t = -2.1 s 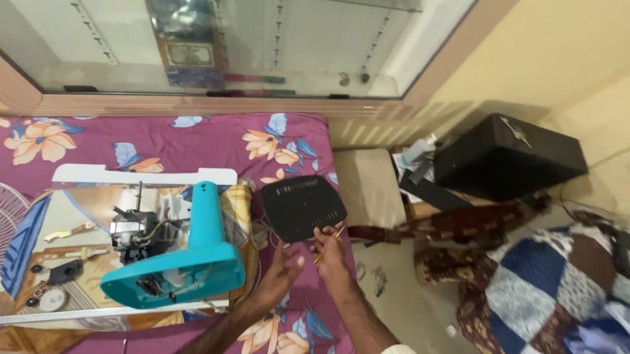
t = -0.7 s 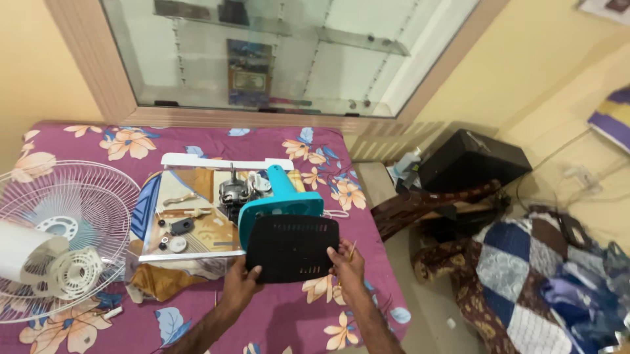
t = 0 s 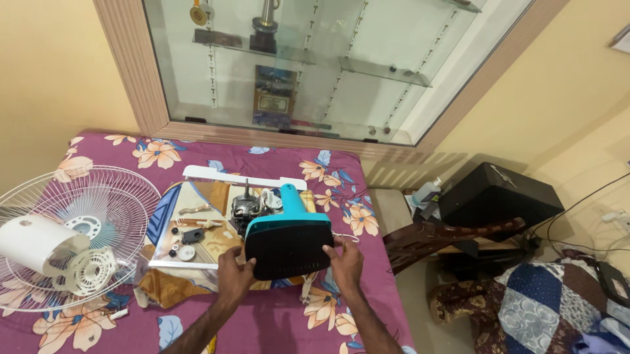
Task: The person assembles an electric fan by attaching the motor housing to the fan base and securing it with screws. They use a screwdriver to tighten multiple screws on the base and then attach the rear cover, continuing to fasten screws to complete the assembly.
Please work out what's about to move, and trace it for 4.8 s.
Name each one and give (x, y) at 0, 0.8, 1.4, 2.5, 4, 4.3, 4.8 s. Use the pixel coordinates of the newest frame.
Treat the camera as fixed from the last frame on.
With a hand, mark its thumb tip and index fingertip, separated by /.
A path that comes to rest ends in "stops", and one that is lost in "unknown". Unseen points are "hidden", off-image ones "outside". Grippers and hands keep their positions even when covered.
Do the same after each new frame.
black base cover plate: (288, 250) (290, 244) (289, 241) (291, 225) (342, 270) (342, 260) (342, 263)
teal fan base with motor: (289, 218) (294, 215) (290, 216) (248, 229) (285, 221) (280, 224) (278, 228)
left hand: (252, 258)/(239, 247) (256, 244)/(246, 243) (255, 242)/(247, 225) (244, 216)/(246, 217) (248, 213)/(249, 210) (241, 213)/(242, 209) (237, 212)/(240, 210)
right hand: (325, 248)/(333, 240) (324, 243)/(331, 237) (327, 238)/(332, 233) (328, 234)/(334, 214) (334, 259)/(334, 244) (334, 258)/(325, 242) (336, 249)/(337, 238)

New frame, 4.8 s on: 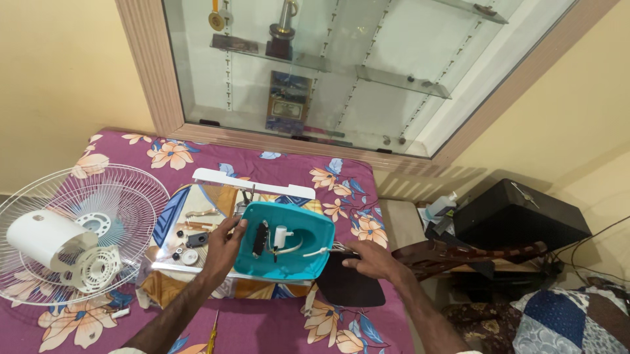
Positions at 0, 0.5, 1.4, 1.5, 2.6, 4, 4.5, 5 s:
black base cover plate: (349, 281) (350, 279) (315, 265) (301, 261) (287, 246) (293, 231) stops
teal fan base with motor: (285, 241) (287, 239) (270, 234) (271, 213) (303, 206) (250, 256) (252, 264) (252, 266)
small yellow-handled screwdriver: hidden hidden (302, 226) (284, 224) (330, 261) hidden hidden hidden
left hand: (244, 222)/(247, 219) (244, 222)/(247, 222) (260, 235)/(268, 224) (263, 232)/(273, 222) (257, 225)/(262, 221) (250, 239)/(244, 207) (245, 232)/(244, 210) (248, 234)/(245, 217)
right hand: (344, 265)/(345, 254) (351, 261)/(352, 244) (301, 240)/(298, 225) (285, 240)/(284, 223) (308, 265)/(322, 273) (337, 241)/(341, 242) stops

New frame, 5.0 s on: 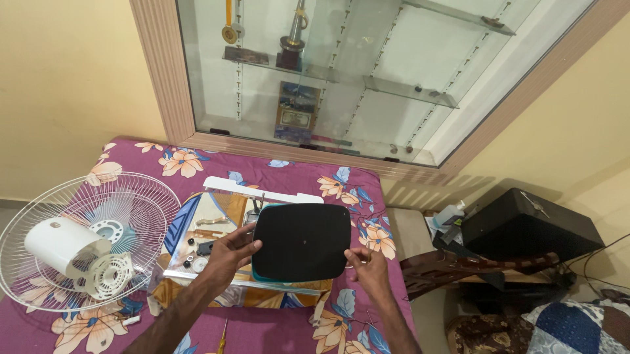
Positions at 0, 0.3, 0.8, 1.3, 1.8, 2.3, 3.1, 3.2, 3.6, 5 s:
black base cover plate: (302, 242) (302, 241) (304, 242) (303, 239) (306, 238) (325, 234) (342, 253) (340, 264) (323, 258) (314, 238)
teal fan base with motor: (262, 275) (265, 277) (281, 205) (275, 202) (272, 201) (276, 255) (292, 224) (297, 226) (292, 215) (281, 199)
small yellow-handled screwdriver: hidden hidden hidden hidden hidden (385, 262) (417, 254) hidden hidden hidden
left hand: (258, 244)/(255, 227) (259, 243)/(257, 228) (259, 239)/(262, 230) (264, 239)/(268, 229) (261, 240)/(257, 225) (274, 245)/(270, 224) (263, 233)/(269, 215) (267, 234)/(271, 217) (282, 250)/(283, 225) (267, 240)/(268, 220)
right hand: (346, 252)/(347, 253) (347, 253)/(350, 248) (348, 254)/(352, 245) (347, 250)/(353, 239) (348, 245)/(353, 241) (372, 245)/(375, 241) (388, 247)/(386, 240) (381, 243)/(380, 236) (310, 238)/(310, 223) (357, 232)/(364, 230)

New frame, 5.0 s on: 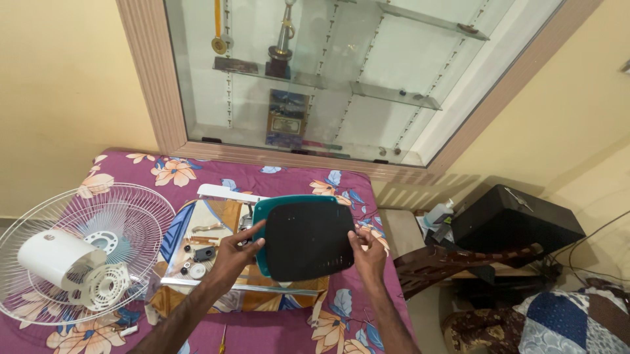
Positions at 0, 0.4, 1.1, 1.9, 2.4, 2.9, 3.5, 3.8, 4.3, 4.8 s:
black base cover plate: (309, 240) (306, 244) (305, 236) (305, 234) (302, 231) (296, 226) (292, 238) (289, 256) (285, 267) (285, 265)
teal fan base with motor: (276, 204) (294, 201) (272, 203) (271, 202) (263, 202) (274, 201) (285, 200) (291, 222) (289, 239) (289, 238)
left hand: (263, 243)/(263, 224) (265, 243)/(263, 217) (267, 244)/(259, 211) (263, 233)/(259, 212) (267, 236)/(255, 207) (261, 229)/(250, 202) (263, 251)/(253, 223) (258, 269)/(251, 235) (256, 279)/(249, 253) (260, 274)/(253, 252)
right hand: (351, 233)/(358, 230) (349, 232)/(351, 233) (349, 219)/(348, 218) (349, 221)/(349, 220) (345, 219)/(347, 219) (334, 224)/(341, 229) (330, 248)/(324, 243) (324, 264)/(320, 258) (312, 276)/(318, 266) (307, 271)/(316, 258)

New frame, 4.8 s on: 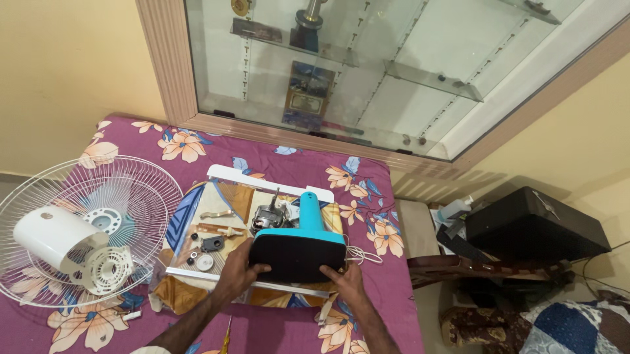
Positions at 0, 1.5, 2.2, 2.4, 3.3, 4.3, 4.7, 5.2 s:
left hand: (271, 268)/(265, 243) (267, 272)/(259, 252) (263, 274)/(260, 255) (265, 271)/(260, 255) (264, 250)/(254, 232) (205, 274)/(206, 268) (206, 285)/(208, 278) (206, 292)/(207, 284)
right hand: (320, 267)/(329, 253) (314, 281)/(321, 263) (322, 279)/(323, 263) (321, 277)/(328, 257) (323, 266)/(330, 256) (332, 274)/(336, 262) (331, 280)/(334, 273) (318, 290)/(318, 284)

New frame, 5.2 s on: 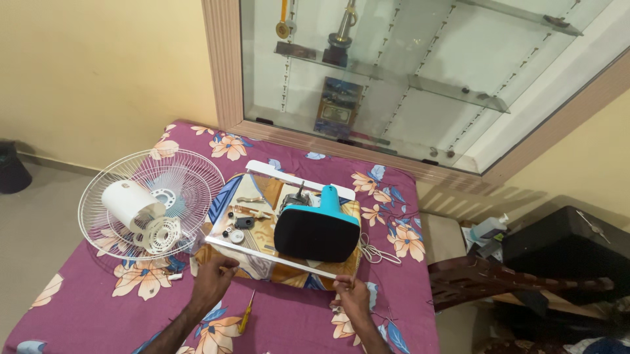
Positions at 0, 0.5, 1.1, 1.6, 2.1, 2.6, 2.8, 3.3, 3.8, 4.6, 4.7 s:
small yellow-handled screwdriver: (351, 283) (337, 281) (307, 287) (310, 295) (306, 295) (320, 302) (321, 301) (302, 270) (327, 281) (314, 254) (315, 247)
small black rubber foot with screw: (225, 234) (225, 234) (225, 234) (225, 234) (225, 234) (230, 234) (230, 232) (276, 253) (305, 272) (292, 257) (290, 250)
left hand: (237, 267)/(238, 261) (234, 255)/(235, 250) (229, 230)/(231, 226) (231, 229)/(234, 226) (229, 237)/(234, 227) (235, 243)/(238, 239) (235, 243)/(238, 238) (267, 262)/(279, 253) (292, 283)/(305, 275) (287, 268)/(289, 260) (288, 258)/(288, 251)
right hand: (337, 283)/(338, 278) (324, 284)/(322, 279) (295, 288)/(298, 284) (297, 297)/(298, 293) (294, 297)/(295, 292) (307, 304)/(308, 299) (309, 305)/(310, 300) (292, 266)/(289, 264) (309, 277)/(307, 274) (299, 264)/(298, 260) (298, 257)/(295, 254)

